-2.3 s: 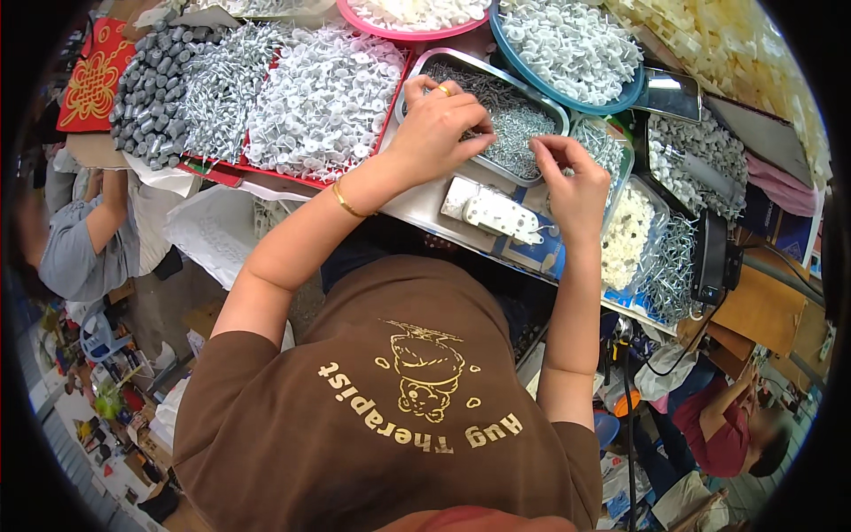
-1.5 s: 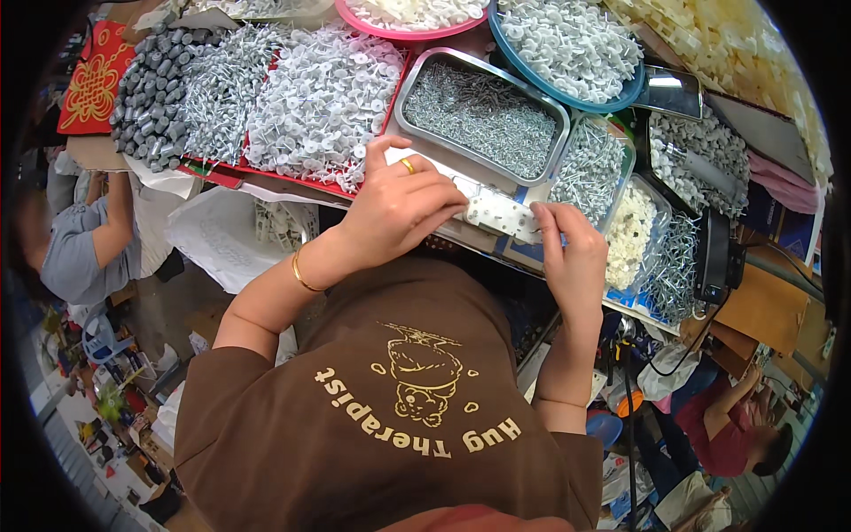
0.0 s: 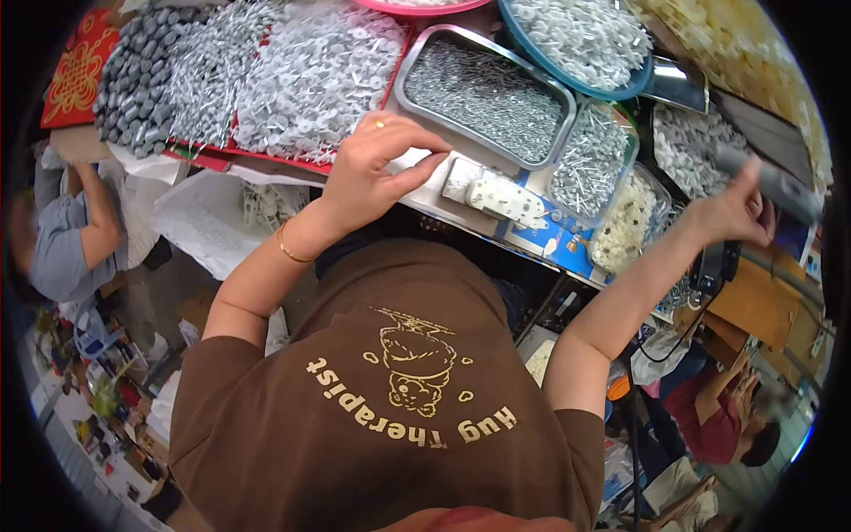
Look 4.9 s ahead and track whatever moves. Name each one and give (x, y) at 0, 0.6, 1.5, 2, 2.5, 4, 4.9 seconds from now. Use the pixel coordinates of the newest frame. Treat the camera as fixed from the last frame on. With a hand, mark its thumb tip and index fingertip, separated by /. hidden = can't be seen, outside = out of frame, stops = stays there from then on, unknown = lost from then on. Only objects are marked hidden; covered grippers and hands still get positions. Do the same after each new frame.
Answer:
gray electric screwdriver: (769, 184) (634, 243) (696, 299) (685, 279) (663, 275) (669, 230) (635, 271)
white plastic gearbox: (505, 198) (487, 186) (529, 207) (536, 210) (526, 211) (506, 200) (495, 192)
left hand: (440, 160)/(443, 148) (463, 195)/(463, 191) (513, 229)/(518, 216) (531, 240)/(523, 226) (523, 227)/(539, 200) (489, 215)/(485, 174) (486, 214)/(491, 181)
right hand: (749, 155)/(755, 180) (625, 220)/(574, 153) (725, 303)/(679, 219) (691, 267)/(652, 206) (632, 235)/(609, 210) (625, 189)/(583, 154) (552, 251)/(544, 201)

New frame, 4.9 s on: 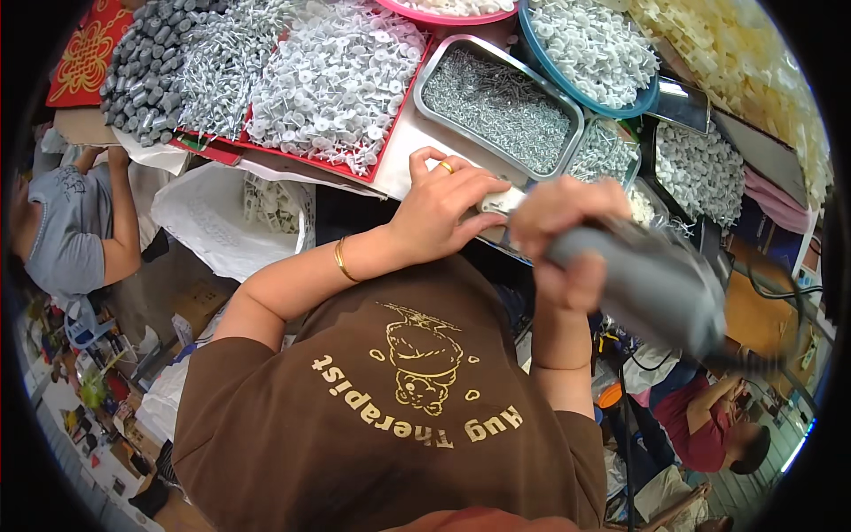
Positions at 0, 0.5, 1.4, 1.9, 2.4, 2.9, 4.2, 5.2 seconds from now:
gray electric screwdriver: (638, 283) (696, 277) (720, 172) stops
white plastic gearbox base shell: hidden hidden hidden outside outside (526, 208) (534, 217) (515, 213)
thin metal axle: hidden hidden hidden hidden (693, 238) (601, 220) (535, 228) (514, 238)
left hand: (494, 222)/(502, 190) (482, 221)/(499, 189) (200, 197)/(214, 183) outside outside (474, 216)/(502, 208) (494, 221)/(493, 213) (434, 136)/(436, 126)
right hand: (572, 264)/(560, 215) (684, 224)/(657, 189) (654, 253)/(661, 252) (676, 253)/(680, 256) (688, 236)/(683, 244) (629, 219)/(609, 218) (531, 229)/(533, 235) (617, 205)/(619, 205)

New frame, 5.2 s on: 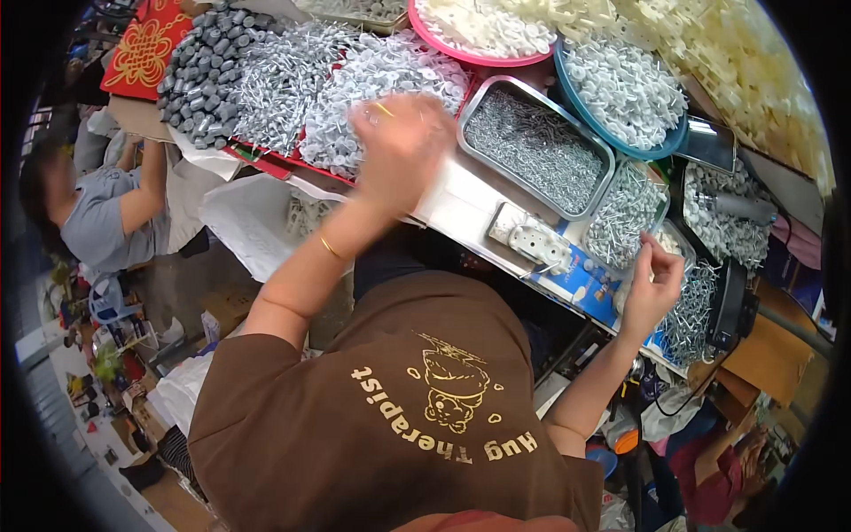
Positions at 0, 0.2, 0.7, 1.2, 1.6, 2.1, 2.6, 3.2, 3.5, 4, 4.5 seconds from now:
small white gear on a shaft: hidden hidden hidden hidden (646, 108) (604, 153) (547, 189) (519, 202) hidden hidden hidden
left hand: (467, 169)/(470, 159) (398, 83)/(391, 76) (500, 195)/(506, 186) (531, 240)/(536, 233) (504, 37)/(499, 32) (504, 38)/(497, 27) (510, 169)/(516, 165) (505, 194)/(509, 191) (528, 234)/(524, 225) (532, 240)/(528, 229) outside
right hand: (641, 239)/(643, 239) (589, 242)/(590, 238) (548, 249)/(555, 249) (645, 136)/(652, 135) (641, 115)/(645, 116) (608, 166)/(618, 153) (558, 184)/(558, 182) (526, 157)/(537, 156) (512, 154)/(524, 151) (548, 165)/(553, 160) (565, 160)/(568, 157)

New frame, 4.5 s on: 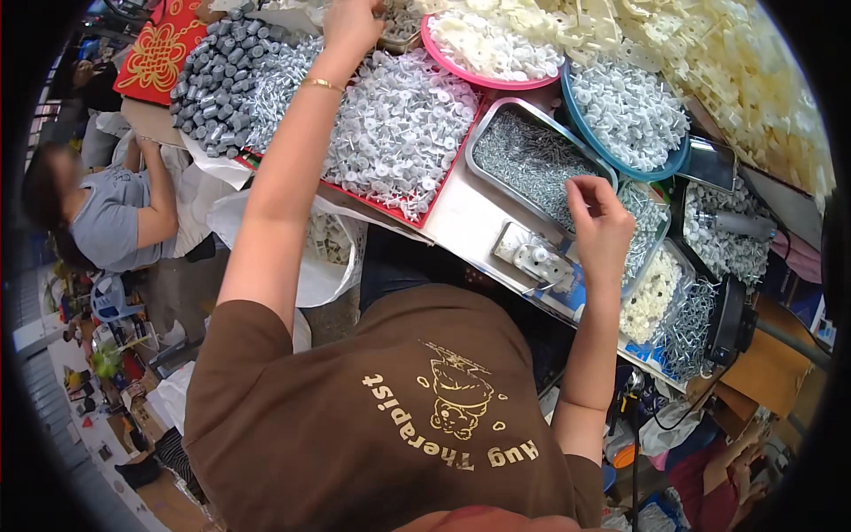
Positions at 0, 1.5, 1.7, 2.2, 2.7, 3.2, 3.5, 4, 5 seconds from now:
small gray plastic gear: hidden (551, 209) (537, 255) hidden hidden hidden hidden hidden hidden
left hand: (388, 15)/(381, 10) (540, 212)/(542, 201) (527, 252)/(530, 244) (518, 276)/(520, 270) (513, 243)/(514, 233) (303, 89)/(294, 89) (307, 91)/(308, 80) (507, 245)/(517, 238) (499, 227)/(499, 204)
right hand: (575, 187)/(578, 184) (569, 210)/(569, 199) (579, 228)/(592, 220) (542, 271)/(539, 248) (550, 269)/(550, 249) (675, 237)/(679, 233) (688, 231)/(693, 234) (570, 291)/(576, 283) (684, 91)/(699, 81)

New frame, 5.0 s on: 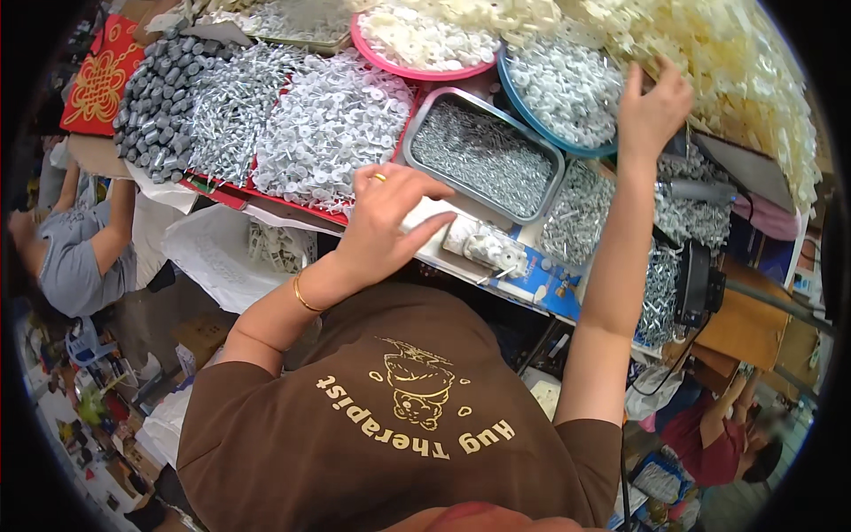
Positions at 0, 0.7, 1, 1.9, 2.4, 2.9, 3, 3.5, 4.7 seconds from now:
white plastic gearbox cover shell: hidden hidden (633, 86) (602, 238) (600, 259) (569, 251) (567, 262) (497, 249) (499, 251)
left hand: (447, 223)/(444, 199) (191, 110)/(186, 95) (185, 105)/(174, 94) (518, 289)/(519, 251) (514, 280)/(515, 253) (511, 283)/(514, 246) (500, 277)/(503, 238) (467, 253)/(470, 232) (471, 260)/(495, 236)
right hand: (632, 65)/(647, 54) (663, 71)/(664, 60) (647, 91)/(650, 98) (608, 245)/(607, 221) (612, 274)/(612, 243) (583, 265)/(578, 244) (574, 272)/(576, 254) (495, 266)/(510, 237) (507, 272)/(520, 242)

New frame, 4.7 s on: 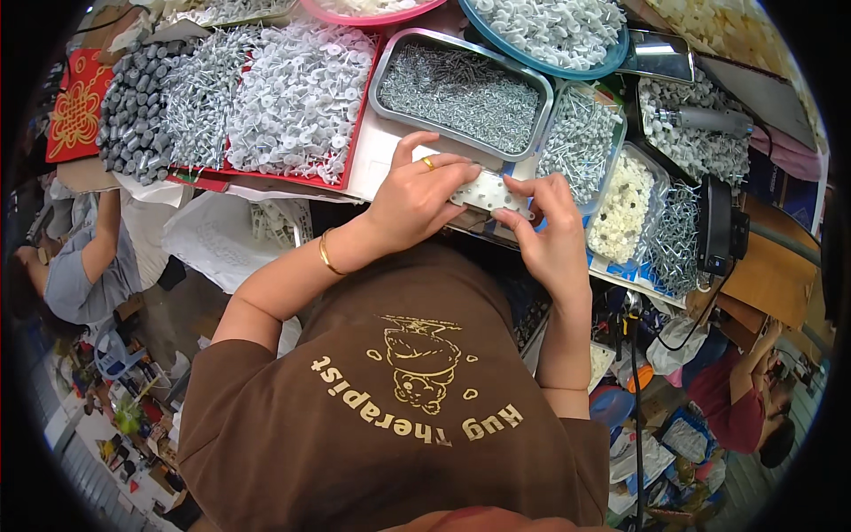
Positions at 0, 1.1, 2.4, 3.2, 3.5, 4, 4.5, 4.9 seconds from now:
left hand: (459, 206)/(479, 176) (477, 207)/(464, 175) (451, 163)/(452, 140) (436, 130)/(433, 121) (452, 176)/(452, 172) (421, 99)/(411, 95) (423, 94)/(416, 92) (419, 86)/(423, 85)
right hand: (499, 215)/(509, 180) (477, 231)/(492, 223) (640, 223)/(642, 220) (512, 226)/(517, 214) (544, 230)/(554, 217) (620, 229)/(623, 230) (616, 211)/(622, 207) (614, 212)/(620, 209)

